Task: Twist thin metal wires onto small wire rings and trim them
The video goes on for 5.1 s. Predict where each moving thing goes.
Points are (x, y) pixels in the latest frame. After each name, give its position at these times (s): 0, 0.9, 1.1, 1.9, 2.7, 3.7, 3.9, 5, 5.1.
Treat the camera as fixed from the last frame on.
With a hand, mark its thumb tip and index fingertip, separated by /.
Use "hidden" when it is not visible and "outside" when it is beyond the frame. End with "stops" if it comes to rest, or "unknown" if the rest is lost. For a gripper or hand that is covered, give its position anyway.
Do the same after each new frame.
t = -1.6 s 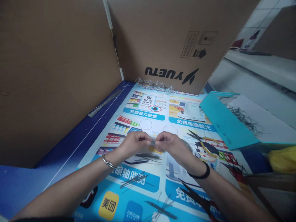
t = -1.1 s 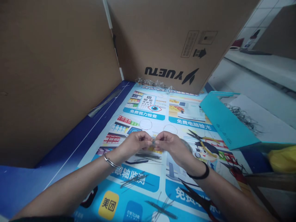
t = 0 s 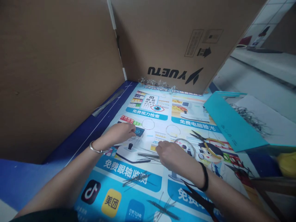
small wire ring: hidden (149, 142) (149, 140) (157, 143) (157, 140) (149, 135) (144, 131) hidden hidden
left hand: (134, 133)/(133, 134) (140, 147)/(141, 153) (141, 145)/(142, 150) (149, 148)/(150, 152) (155, 142)/(154, 143) (145, 137)/(147, 137) (140, 133)/(142, 132) (147, 150)/(148, 155) (147, 152)/(147, 158)
right hand: (163, 154)/(161, 155) (163, 155)/(163, 157) (165, 152)/(164, 156) (166, 149)/(162, 152) (157, 144)/(160, 143) (158, 150)/(158, 150) (160, 157)/(161, 159) (161, 154)/(163, 157) (161, 153)/(162, 156)

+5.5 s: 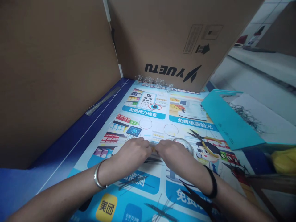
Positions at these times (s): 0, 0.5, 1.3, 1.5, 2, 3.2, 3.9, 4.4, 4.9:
small wire ring: (154, 146) (154, 145) (154, 141) (155, 141) (143, 133) hidden hidden hidden hidden
left hand: (144, 150)/(145, 156) (143, 146)/(146, 150) (151, 142)/(151, 144) (152, 142)/(151, 143) (139, 135)/(142, 135) (129, 130)/(127, 132) (128, 129)/(127, 132) (126, 126)/(127, 128) (129, 136)/(131, 141)
right hand: (163, 151)/(161, 156) (161, 147)/(159, 151) (154, 145)/(158, 144) (154, 144)/(158, 144) (156, 157)/(157, 157) (162, 154)/(164, 158) (158, 152)/(158, 156) (156, 152)/(155, 155) (156, 152)/(156, 155)

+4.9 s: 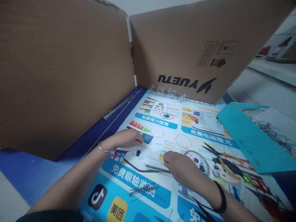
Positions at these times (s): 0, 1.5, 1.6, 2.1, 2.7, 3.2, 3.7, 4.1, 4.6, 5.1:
left hand: (141, 142)/(143, 148) (136, 129)/(135, 130) (136, 128)/(135, 130) (136, 128)/(136, 130) (137, 132)/(139, 131) (137, 132)/(139, 133) (138, 130)/(142, 131) (148, 150)/(151, 147) (143, 136)/(144, 138) (145, 139)/(146, 136)

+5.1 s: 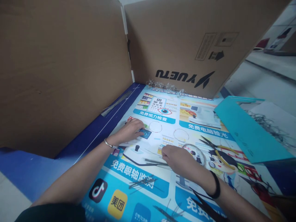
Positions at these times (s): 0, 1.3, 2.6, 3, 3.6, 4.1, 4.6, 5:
left hand: (144, 134)/(144, 131) (157, 147)/(155, 149) (162, 144)/(159, 144) (164, 144)/(160, 144) (156, 142)/(155, 142) (143, 137)/(144, 135) (154, 149)/(154, 152) (150, 154)/(150, 161)
right hand: (165, 156)/(164, 158) (172, 150)/(167, 151) (165, 145)/(168, 147) (166, 145)/(168, 146) (164, 146)/(165, 147) (168, 163)/(169, 167) (170, 161)/(170, 164) (169, 160)/(170, 164)

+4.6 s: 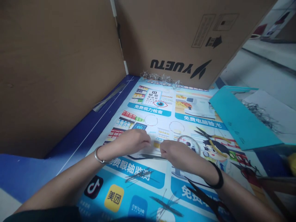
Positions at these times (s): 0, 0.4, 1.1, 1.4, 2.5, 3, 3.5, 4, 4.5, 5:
small wire ring: hidden hidden (159, 143) (159, 142) (156, 137) hidden hidden hidden hidden hidden
left hand: (149, 143)/(149, 146) (145, 148)/(146, 155) (152, 150)/(152, 153) (149, 145)/(151, 149) (151, 137)/(152, 138) (145, 135)/(146, 136) (148, 142)/(147, 145) (148, 144)/(147, 151) (149, 146)/(148, 151) (149, 139)/(151, 143)
right hand: (166, 153)/(166, 157) (165, 152)/(165, 156) (169, 150)/(164, 154) (169, 146)/(164, 148) (162, 145)/(162, 148) (169, 155)/(166, 159) (166, 153)/(164, 155) (162, 149)/(162, 151) (166, 146)/(164, 150) (162, 144)/(160, 147)

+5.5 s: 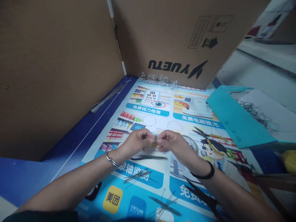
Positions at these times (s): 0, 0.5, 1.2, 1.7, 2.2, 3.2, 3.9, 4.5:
small wire ring: hidden hidden (145, 138) (146, 138) hidden hidden hidden (156, 140)
left hand: (155, 140)/(152, 141) (154, 141)/(152, 141) (141, 134)/(143, 134) (144, 137)/(144, 137) (148, 154)/(149, 157) (145, 151)/(143, 157) (146, 150)/(144, 157) (145, 143)/(147, 145)
right hand: (157, 140)/(159, 142) (158, 140)/(159, 141) (169, 155)/(166, 160) (165, 155)/(163, 159) (166, 154)/(166, 158) (164, 154)/(165, 159) (166, 154)/(166, 157) (165, 144)/(164, 148)

